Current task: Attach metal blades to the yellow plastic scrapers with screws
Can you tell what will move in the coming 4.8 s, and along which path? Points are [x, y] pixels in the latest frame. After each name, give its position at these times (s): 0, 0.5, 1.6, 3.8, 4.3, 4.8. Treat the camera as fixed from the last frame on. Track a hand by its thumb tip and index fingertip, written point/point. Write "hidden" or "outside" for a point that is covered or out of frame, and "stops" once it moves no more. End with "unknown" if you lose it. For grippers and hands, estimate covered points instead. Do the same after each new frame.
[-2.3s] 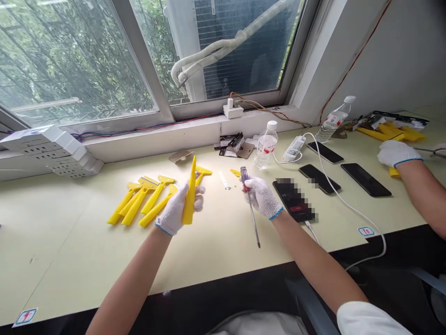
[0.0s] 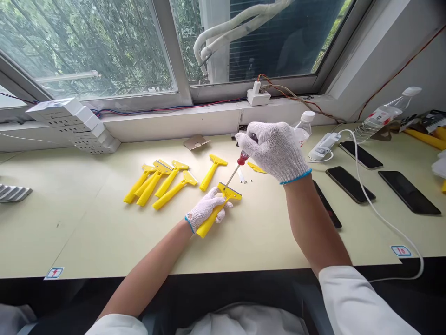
red-handled screwdriver: [240, 162] [237, 166] [245, 166] hidden [248, 172] [242, 174]
right hand: [239, 134]/[252, 145] [238, 151]/[246, 153] [251, 155]/[256, 155] unknown

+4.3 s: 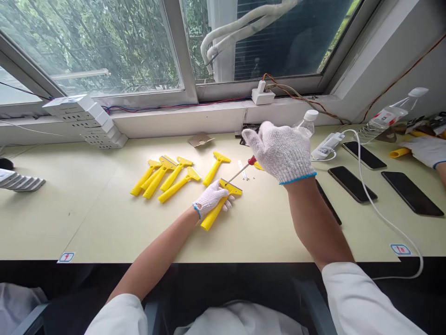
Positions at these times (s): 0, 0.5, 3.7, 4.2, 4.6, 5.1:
red-handled screwdriver: [249, 164] [244, 165] [281, 182] stops
right hand: [238, 132]/[248, 141] [244, 149]/[242, 147] [229, 184]/[229, 183] unknown

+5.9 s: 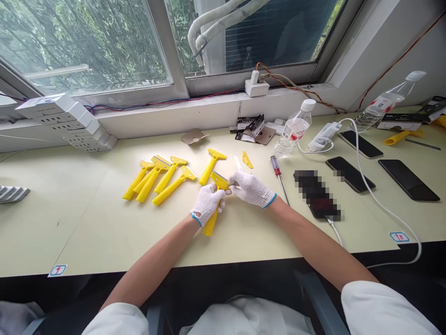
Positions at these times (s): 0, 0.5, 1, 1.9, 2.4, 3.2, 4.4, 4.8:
left hand: [227, 193]/[227, 193] [228, 196]/[225, 198] [232, 196]/[226, 202] [229, 196]/[230, 196] [232, 197]/[232, 195] [228, 189]/[224, 187] [233, 192]/[225, 189] [230, 193]/[226, 196]
right hand: [234, 184]/[231, 185] [230, 188]/[229, 191] [229, 191]/[229, 198] [244, 177]/[240, 174] [234, 184]/[233, 183] [233, 180]/[229, 182] unknown

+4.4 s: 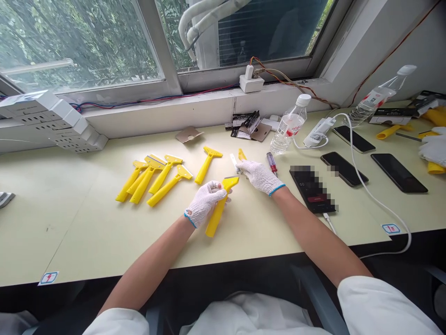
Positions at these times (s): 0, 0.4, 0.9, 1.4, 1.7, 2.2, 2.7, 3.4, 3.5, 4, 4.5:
yellow plastic scraper: [221, 205] [216, 210] [214, 213] [213, 210] stops
red-handled screwdriver: [275, 173] [275, 173] [270, 179] [263, 159] [262, 160] [265, 161] [256, 165] [227, 152] [228, 152] [237, 152] [241, 151]
left hand: [230, 191]/[222, 187] [227, 191]/[223, 194] [228, 192]/[225, 196] [225, 189]/[221, 192] [224, 189]/[220, 192] [223, 189]/[220, 191] [221, 188]/[220, 189] [220, 189]/[220, 191] stops

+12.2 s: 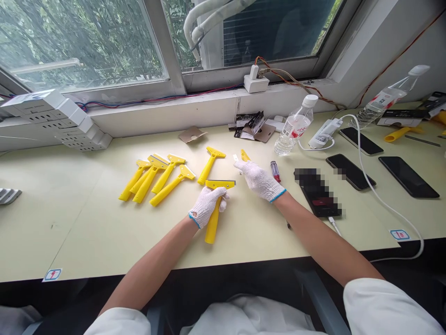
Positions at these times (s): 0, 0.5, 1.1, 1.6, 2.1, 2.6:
left hand: [229, 190]/[226, 194] [229, 194]/[229, 199] [231, 199]/[228, 205] [232, 200]/[228, 205] [233, 201]/[224, 210] [232, 201]/[230, 205]
right hand: [246, 175]/[231, 167] [232, 187]/[227, 189] [232, 190]/[229, 193] [234, 191]/[232, 192] [235, 187]/[235, 189] [230, 193]/[232, 195]

